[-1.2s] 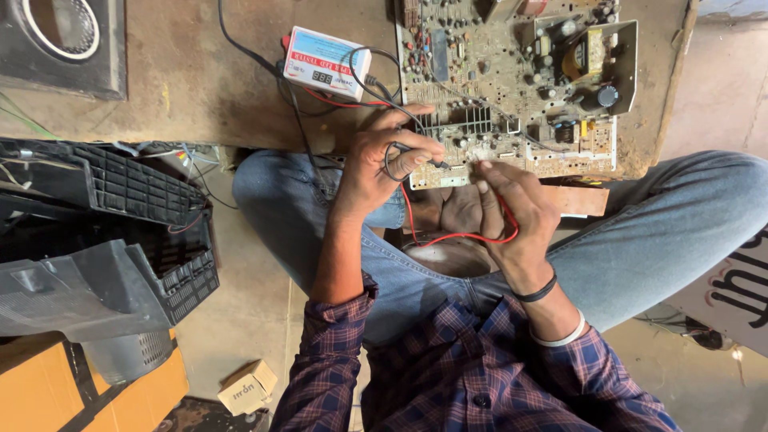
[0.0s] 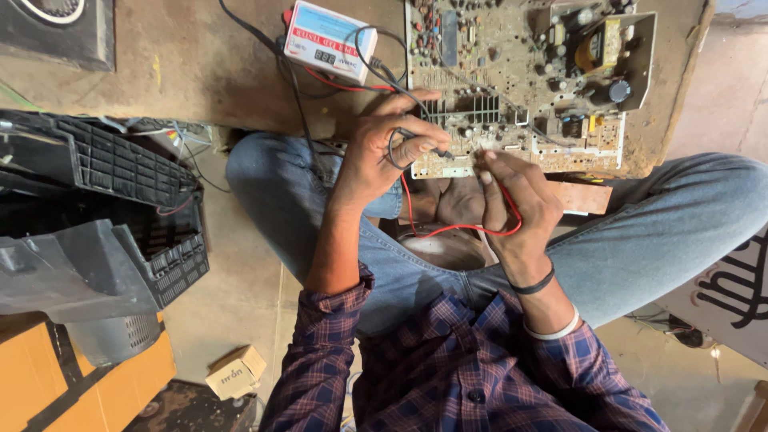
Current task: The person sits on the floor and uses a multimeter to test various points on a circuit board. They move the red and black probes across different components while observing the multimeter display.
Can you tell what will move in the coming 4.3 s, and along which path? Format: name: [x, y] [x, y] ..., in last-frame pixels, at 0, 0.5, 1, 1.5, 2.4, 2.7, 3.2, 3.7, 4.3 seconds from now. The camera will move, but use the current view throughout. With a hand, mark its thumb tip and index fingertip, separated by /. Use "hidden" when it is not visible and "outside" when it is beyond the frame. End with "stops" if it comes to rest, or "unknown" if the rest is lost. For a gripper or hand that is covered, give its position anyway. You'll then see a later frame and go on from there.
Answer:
black test probe with lead: [434, 150] [423, 139] [420, 153] [418, 159] [420, 157] [429, 161] [439, 167] [430, 161] [424, 158]
red test probe with lead: [503, 190] [501, 201] [495, 219] [494, 216] [491, 229] [496, 225] [494, 229] [495, 233] [501, 220]
left hand: [435, 142]/[443, 134] [427, 142]/[431, 143] [419, 146]/[428, 143] [425, 138]/[431, 135] [423, 138]/[432, 136] [426, 148]/[443, 141] [443, 158]/[462, 146] [425, 145]/[425, 143] [417, 145]/[415, 142]
right hand: [488, 170]/[490, 155] [491, 180]/[491, 162] [485, 220]/[497, 183] [487, 204]/[492, 184] [497, 212]/[502, 193] [497, 217]/[507, 191] [500, 210]/[506, 190] stops

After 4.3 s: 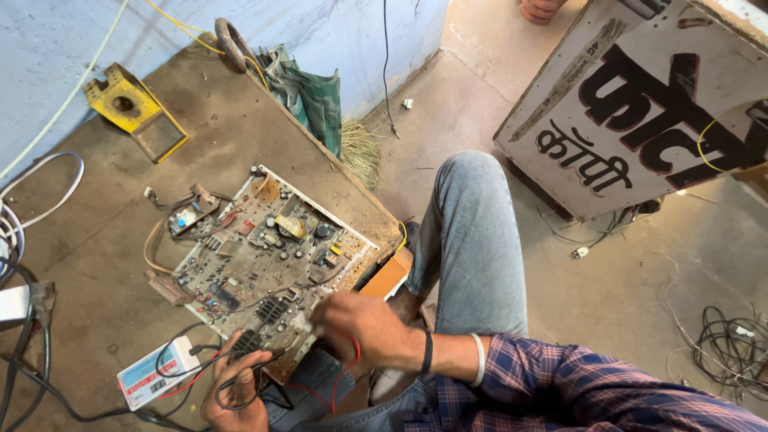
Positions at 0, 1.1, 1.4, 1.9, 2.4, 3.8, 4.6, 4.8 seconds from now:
black test probe with lead: [266, 359] [269, 358] [269, 358] [268, 363] [272, 368] [320, 425] [312, 412] [303, 387]
red test probe with lead: [348, 338] [334, 329] [335, 336] [333, 317] [316, 320] [340, 345] stops
left hand: [246, 363]/[255, 354] [279, 327]/[281, 307] [263, 338]/[270, 313] [252, 353]/[270, 334] [260, 346]/[266, 334] [307, 408]/[296, 394] [307, 384]/[294, 374] [294, 373]/[287, 366]
right hand: [325, 340]/[315, 326] [327, 339]/[319, 327] [331, 341]/[321, 328] [322, 335]/[316, 326] [325, 339]/[321, 330] [430, 365]/[396, 341] [453, 327]/[438, 318] [433, 303]/[419, 295]

